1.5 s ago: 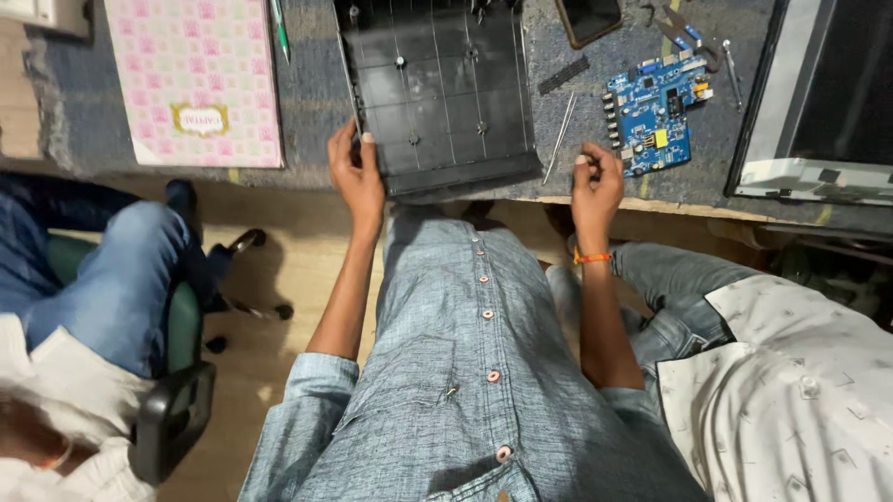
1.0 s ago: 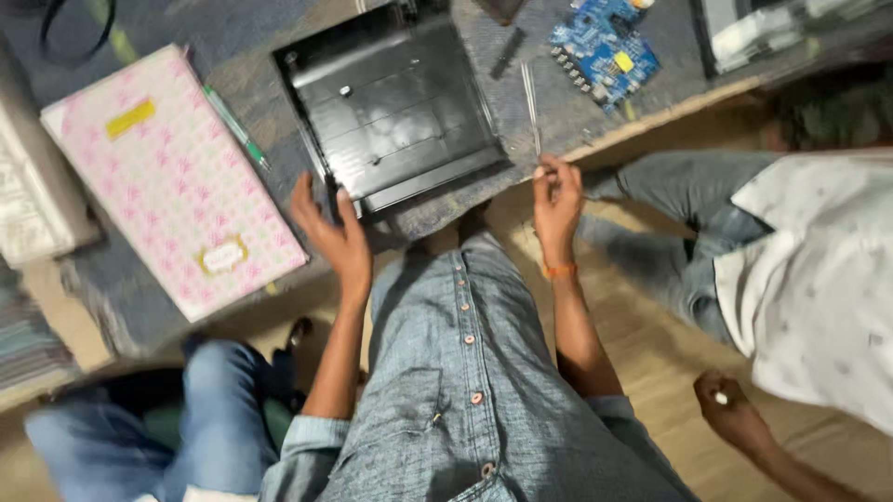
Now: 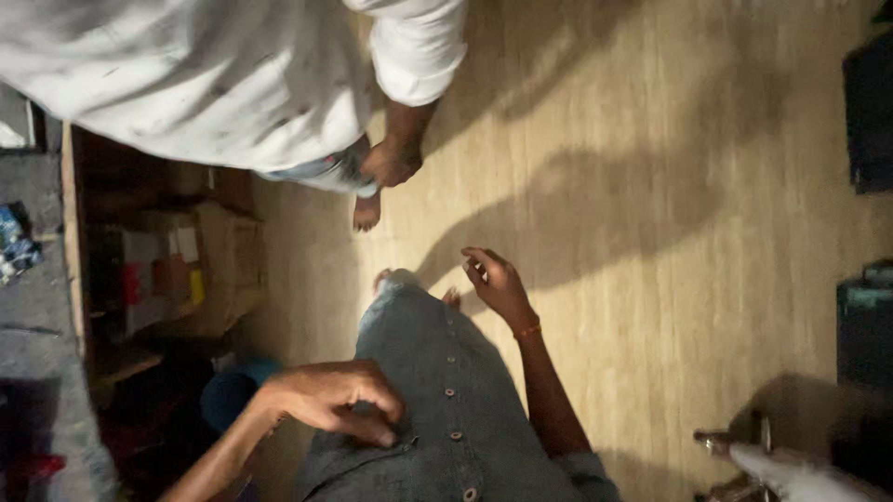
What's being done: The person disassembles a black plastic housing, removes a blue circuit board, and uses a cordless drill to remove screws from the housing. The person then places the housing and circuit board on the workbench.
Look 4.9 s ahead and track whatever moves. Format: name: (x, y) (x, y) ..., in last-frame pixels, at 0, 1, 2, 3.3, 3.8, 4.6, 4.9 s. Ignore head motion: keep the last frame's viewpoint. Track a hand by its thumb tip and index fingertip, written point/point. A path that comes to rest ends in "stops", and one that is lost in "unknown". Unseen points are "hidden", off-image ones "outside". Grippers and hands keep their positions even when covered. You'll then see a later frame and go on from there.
left hand: (391, 444)/(391, 437) outside outside outside outside (160, 82)/(165, 77) (168, 154)/(172, 145)
right hand: (466, 267)/(462, 250) outside outside outside outside (111, 11)/(97, 23) outside

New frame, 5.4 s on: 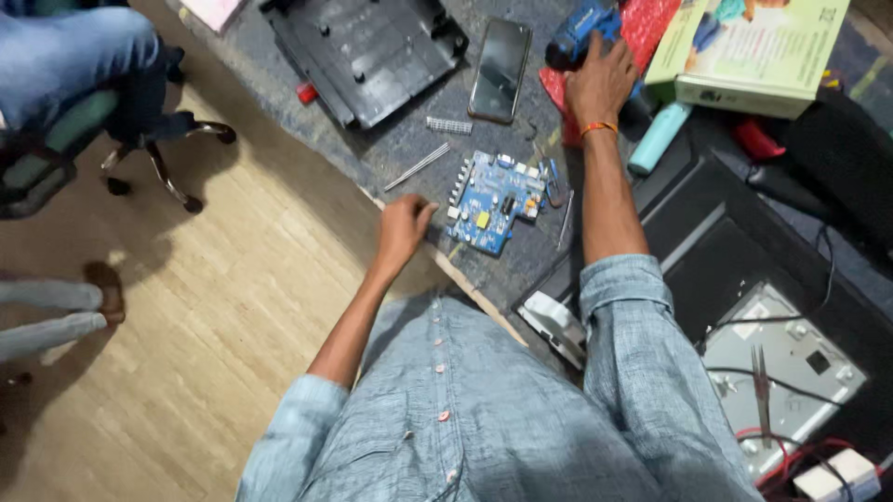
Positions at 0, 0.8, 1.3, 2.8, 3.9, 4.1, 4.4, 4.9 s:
blue and black cordless drill: (586, 35) (599, 101) (495, 195) (483, 180) (497, 181) (546, 177) (584, 233) (526, 223)
short metal drill bit: hidden outside (480, 87) (464, 77) hidden hidden hidden hidden
left hand: (435, 209)/(425, 212) (457, 48)/(484, 59) (502, 84)/(500, 103) (484, 83)/(486, 95) (523, 85)/(525, 93) (519, 46)/(532, 54) (386, 34)/(387, 38) (433, 162)/(431, 136)
right hand: (571, 74)/(603, 31) (556, 133)/(564, 130) (462, 213)/(517, 185) (458, 200)/(513, 181) (467, 187)/(521, 160) (503, 189)/(510, 183) (541, 232)/(557, 225) (489, 235)/(548, 209)

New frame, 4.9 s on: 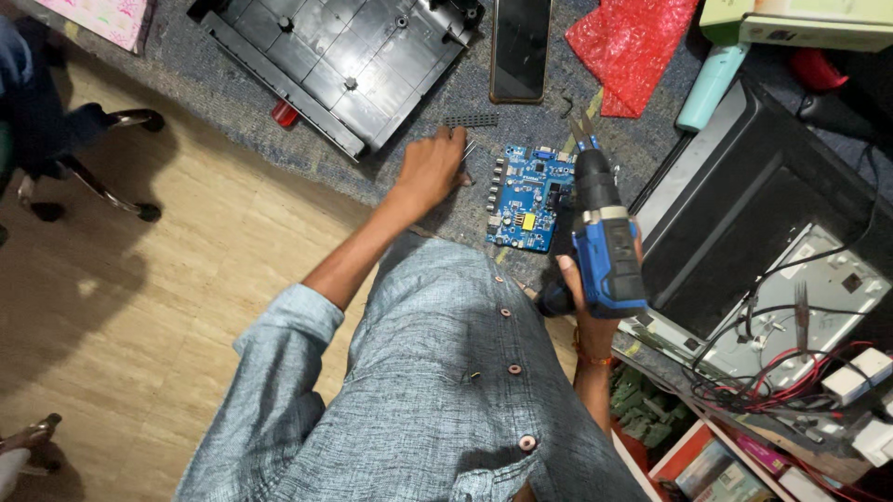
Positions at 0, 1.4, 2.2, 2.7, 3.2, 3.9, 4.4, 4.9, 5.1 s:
blue and black cordless drill: (604, 244) (654, 297) (669, 344) (635, 323) (564, 282) (578, 192) (570, 240) (579, 244) (577, 259)
long silver screwdriver bit: (615, 193) (615, 193) (595, 170) (581, 153) (510, 146) (518, 20) (546, 78) (558, 76) (570, 84)
left hand: (463, 167)/(455, 138) (502, 273)/(490, 265) (617, 174)/(615, 172) (587, 150)/(584, 159) (537, 164)/(569, 181) (538, 47)/(575, 75) (591, 122)/(585, 132) (606, 131)/(595, 145) (575, 131)/(603, 159)
right hand: (562, 261)/(629, 226) (620, 305)/(642, 286) (628, 349)/(656, 335) (596, 327)/(645, 304) (534, 302)/(591, 267) (532, 226)/(567, 186) (534, 240)/(588, 210) (535, 239)/(607, 212) (535, 245)/(618, 216)

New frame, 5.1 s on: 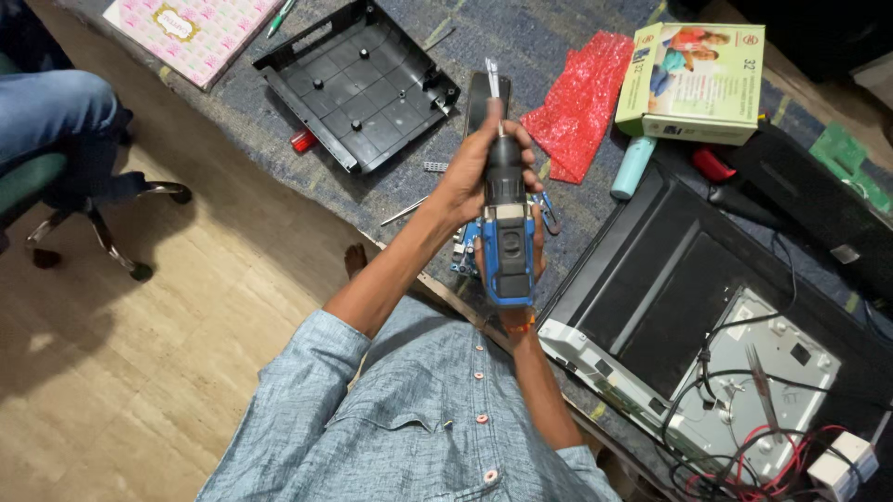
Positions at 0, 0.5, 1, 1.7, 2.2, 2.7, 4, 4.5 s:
blue and black cordless drill: (508, 237) (522, 245) (529, 220) (526, 240) (534, 246) (518, 245) (523, 240) (512, 244)
long silver screwdriver bit: (494, 89) (473, 103) (471, 101) (505, 98) (459, 22) (476, 91) (484, 98) (484, 105)
left hand: (495, 110)/(519, 141) (506, 130)/(515, 142) (513, 109)/(521, 130) (522, 123)/(547, 149) (477, 54)/(487, 42) (478, 79)/(487, 81) (489, 117)/(506, 138) (489, 123)/(505, 144)
right hand: (478, 237)/(541, 204) (503, 262)/(519, 238) (490, 238)/(504, 221) (495, 254)/(528, 228) (498, 253)/(557, 224) (486, 254)/(544, 218) (479, 257)/(530, 241) (469, 256)/(530, 220)

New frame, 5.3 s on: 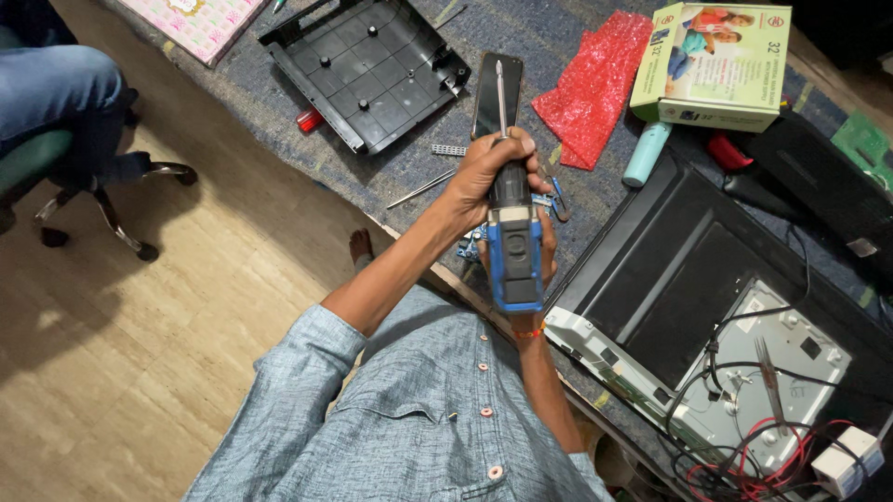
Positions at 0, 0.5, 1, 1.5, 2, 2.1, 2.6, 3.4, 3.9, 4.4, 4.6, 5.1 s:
black plastic housing: (364, 70) (364, 70) (364, 70) (364, 70) (364, 70) (364, 70) (364, 70) (364, 70) (364, 70) outside outside outside
blue and black cordless drill: (513, 241) (525, 234) (573, 264) (573, 286) (568, 318) (560, 321) (522, 304) (511, 255) (451, 169) (428, 141) (441, 149) (397, 99)
long silver screwdriver bit: (501, 98) (490, 106) (536, 158) (542, 184) (511, 208) (490, 212) (438, 206) (423, 162) (377, 73) (387, 46) (405, 46) (351, 21)
small dark screw: (449, 196) (449, 196) (449, 196) hidden hidden hidden (423, 186) (404, 141) (361, 52) (379, 27) (398, 21) (346, 8)
left hand: (530, 141)/(528, 146) (509, 142)/(520, 143) (435, 210)/(429, 206) (449, 202)/(454, 190) (451, 189)/(452, 186) (440, 187)/(449, 186) (414, 178)/(426, 185) (394, 139)/(415, 141) (314, 53)/(329, 57) (335, 24)/(323, 17) (326, 16)/(320, 10) (325, 36)/(317, 20)
right hand: (480, 239)/(544, 209) (490, 245)/(545, 207) (536, 283)/(581, 254) (534, 301)/(588, 271) (530, 336)/(577, 291) (521, 340)/(566, 290) (492, 325)/(525, 270) (477, 296)/(516, 247) (418, 202)/(440, 169) (393, 166)/(411, 155) (400, 170)/(426, 155) (364, 130)/(403, 86)

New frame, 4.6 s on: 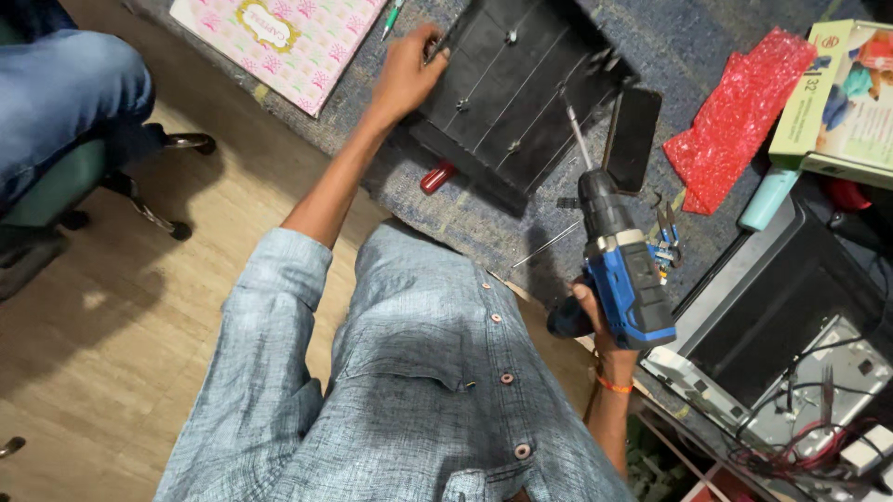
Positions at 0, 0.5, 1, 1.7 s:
blue and black cordless drill: (624, 272) (592, 230) (564, 200) (558, 199)
long silver screwdriver bit: (578, 137) (525, 114) (485, 98) (480, 98)
small dark screw: (564, 96) (508, 86) (467, 77) (464, 76)
left hand: (447, 52)/(437, 39) (450, 83)/(440, 63) (452, 92)/(444, 66) (451, 92)/(444, 74)
right hand: (576, 287)/(601, 270) (549, 257)/(597, 213) (530, 230)/(570, 168) (524, 229)/(562, 165)

